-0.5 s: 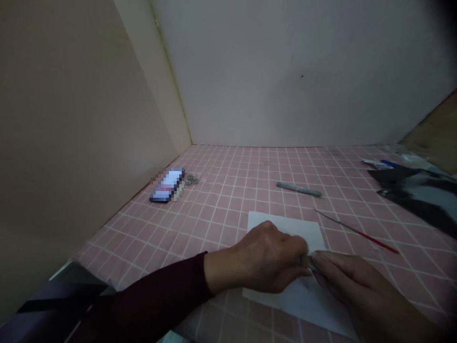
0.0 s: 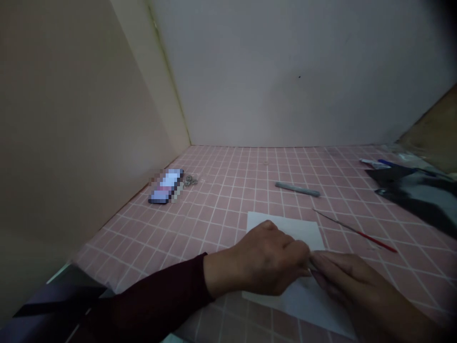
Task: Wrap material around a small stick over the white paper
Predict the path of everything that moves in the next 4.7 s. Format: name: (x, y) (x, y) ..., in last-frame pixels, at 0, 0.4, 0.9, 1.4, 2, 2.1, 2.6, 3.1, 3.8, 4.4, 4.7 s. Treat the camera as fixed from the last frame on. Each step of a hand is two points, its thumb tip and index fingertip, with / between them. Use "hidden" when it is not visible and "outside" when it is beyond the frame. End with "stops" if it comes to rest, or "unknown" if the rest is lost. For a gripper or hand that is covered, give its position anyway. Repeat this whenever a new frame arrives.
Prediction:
left hand: (311, 272)/(294, 262) (309, 274)/(294, 262) (308, 272)/(295, 263) (305, 269)/(293, 261) (308, 268)/(299, 258) (312, 275)/(300, 268) (310, 269)/(305, 262) (313, 275)/(303, 273) (308, 274)/(295, 265) (306, 271)/(294, 261) (315, 280)/(300, 272)

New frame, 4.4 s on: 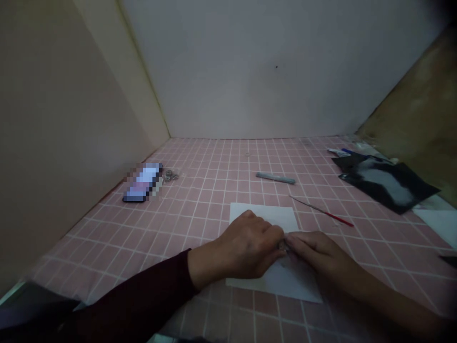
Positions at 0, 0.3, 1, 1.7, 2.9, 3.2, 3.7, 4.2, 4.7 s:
left hand: (282, 253)/(272, 245) (289, 261)/(277, 254) (282, 246)/(270, 241) (286, 252)/(274, 252) (287, 253)/(273, 247) (286, 250)/(272, 248) (285, 255)/(273, 249) (286, 261)/(271, 255) (287, 264)/(273, 261)
right hand: (286, 239)/(301, 264) (292, 249)/(301, 267) (287, 231)/(301, 261) (291, 246)/(298, 265) (288, 236)/(304, 264) (292, 245)/(300, 261) (290, 243)/(303, 265) (293, 252)/(298, 268) (291, 250)/(297, 265)

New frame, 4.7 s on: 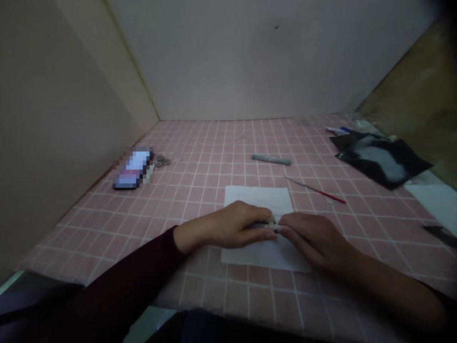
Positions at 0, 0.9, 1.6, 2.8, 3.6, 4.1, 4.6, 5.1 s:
left hand: (272, 240)/(259, 239) (271, 227)/(257, 225) (265, 217)/(261, 218) (273, 238)/(259, 237) (269, 230)/(259, 229) (271, 229)/(259, 230) (271, 229)/(260, 230) (273, 231)/(261, 236)
right hand: (276, 227)/(281, 240) (276, 212)/(285, 241) (274, 221)/(282, 241) (277, 231)/(285, 245) (274, 220)/(285, 241) (274, 218)/(283, 238) (276, 219)/(283, 238) (275, 223)/(283, 241)

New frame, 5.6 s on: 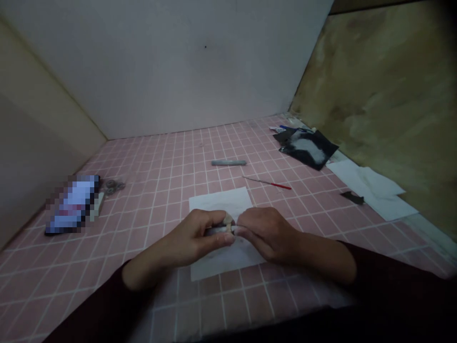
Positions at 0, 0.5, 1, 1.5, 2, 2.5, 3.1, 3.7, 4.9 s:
small grey stick with beige wrapping: (229, 229) (232, 225) (232, 224) (230, 230) (226, 228) (224, 220) (222, 223) (226, 218) (230, 222)
left hand: (236, 238)/(230, 243) (236, 231)/(234, 228) (231, 232)/(229, 228) (235, 243)/(231, 234) (230, 239)/(230, 227) (227, 232)/(224, 218) (225, 235)/(221, 224) (227, 226)/(222, 221) (226, 227)/(222, 227)
right hand: (238, 230)/(248, 241) (242, 225)/(249, 237) (236, 219)/(250, 236) (238, 230)/(249, 244) (238, 231)/(244, 241) (239, 223)/(238, 230) (235, 224)/(242, 235) (231, 214)/(244, 227) (233, 215)/(247, 232)

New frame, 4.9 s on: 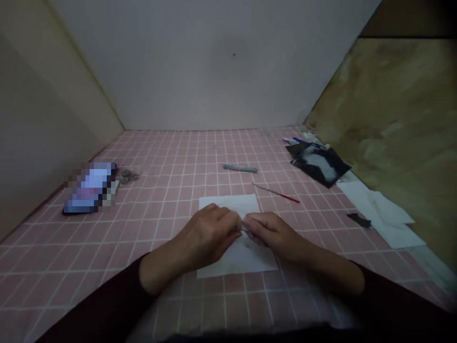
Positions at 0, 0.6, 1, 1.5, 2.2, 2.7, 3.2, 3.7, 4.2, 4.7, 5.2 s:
small grey stick with beige wrapping: (242, 227) (238, 230) (241, 227) (242, 226) (238, 230) (235, 241) (234, 239) (236, 232) (238, 230) (240, 228) (243, 226)
left hand: (238, 231)/(234, 230) (242, 240)/(237, 233) (239, 232)/(235, 231) (239, 232)/(235, 230) (241, 238)/(238, 231) (241, 250)/(237, 240) (240, 251)/(236, 239) (241, 244)/(237, 234) (241, 241)/(238, 233) (240, 238)/(237, 233) (241, 234)/(235, 231)
right hand: (246, 220)/(257, 238) (247, 232)/(254, 245) (246, 221)/(257, 240) (247, 222)/(257, 242) (248, 235)/(255, 244) (247, 242)/(254, 253) (245, 241)/(254, 253) (246, 234)/(255, 248) (245, 230)/(255, 246) (245, 226)/(258, 246) (247, 220)/(260, 242)

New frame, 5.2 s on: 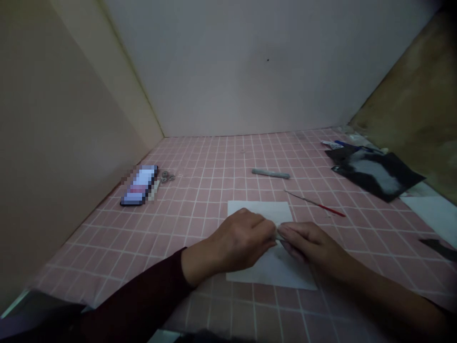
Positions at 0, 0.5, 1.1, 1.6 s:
small grey stick with beige wrapping: (277, 235) (268, 244) (276, 238) (278, 238)
left hand: (274, 242)/(267, 239) (274, 259)/(270, 247) (273, 246)/(266, 241) (275, 247)/(269, 241)
right hand: (281, 229)/(296, 255) (280, 246)/(287, 263) (278, 231)/(293, 258) (280, 231)/(295, 259)

